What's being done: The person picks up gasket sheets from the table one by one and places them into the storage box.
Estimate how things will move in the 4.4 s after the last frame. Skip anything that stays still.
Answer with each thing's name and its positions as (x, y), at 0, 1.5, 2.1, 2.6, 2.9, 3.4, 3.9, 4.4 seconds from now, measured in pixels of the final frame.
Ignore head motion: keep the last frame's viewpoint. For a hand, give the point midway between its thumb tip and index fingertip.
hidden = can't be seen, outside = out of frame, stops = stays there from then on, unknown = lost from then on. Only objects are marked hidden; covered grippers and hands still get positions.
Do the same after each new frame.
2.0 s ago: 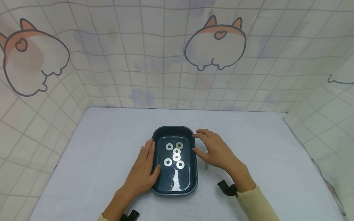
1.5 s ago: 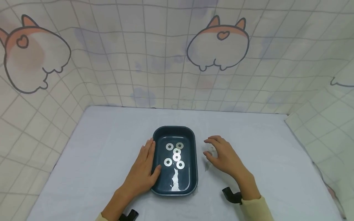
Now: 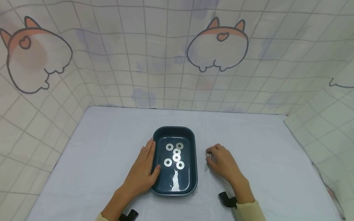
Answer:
silver metal ring gasket: (209, 155) (208, 157) (206, 156) (206, 155) (206, 155) (207, 155) (204, 155) (200, 152)
right hand: (206, 154) (208, 157) (206, 155) (204, 155) (204, 155) (206, 154) (202, 154) (197, 152)

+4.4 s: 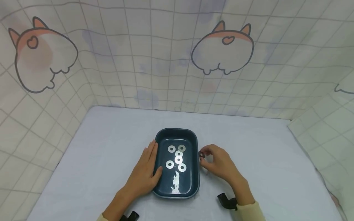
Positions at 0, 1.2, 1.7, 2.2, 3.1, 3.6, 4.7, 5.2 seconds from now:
silver metal ring gasket: (202, 155) (196, 147) (188, 147) (181, 147) (172, 149) (168, 159) stops
right hand: (200, 154) (194, 147) (186, 146) (180, 147) (172, 149) (168, 151) (199, 147) (204, 148)

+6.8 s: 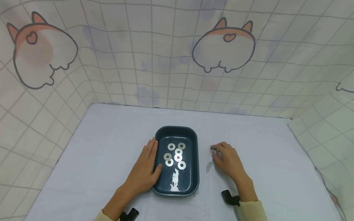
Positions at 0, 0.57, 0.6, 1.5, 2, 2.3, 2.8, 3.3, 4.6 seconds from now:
silver metal ring gasket: (214, 150) (213, 152) (213, 152) (214, 155) (214, 156) (214, 157) (213, 157) (216, 156) (207, 149)
right hand: (211, 149) (212, 151) (212, 151) (213, 156) (215, 156) (215, 158) (216, 159) (215, 155) (204, 148)

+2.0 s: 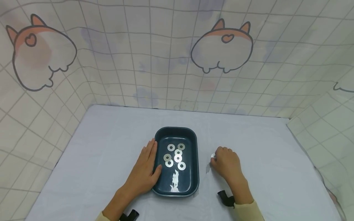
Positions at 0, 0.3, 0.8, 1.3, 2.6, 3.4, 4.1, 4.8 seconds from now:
silver metal ring gasket: (213, 156) (213, 158) (213, 157) (216, 156) (207, 149) (194, 148) (185, 151) (178, 156)
right hand: (214, 156) (214, 158) (215, 160) (214, 155) (204, 148) (193, 147) (184, 150) (177, 156)

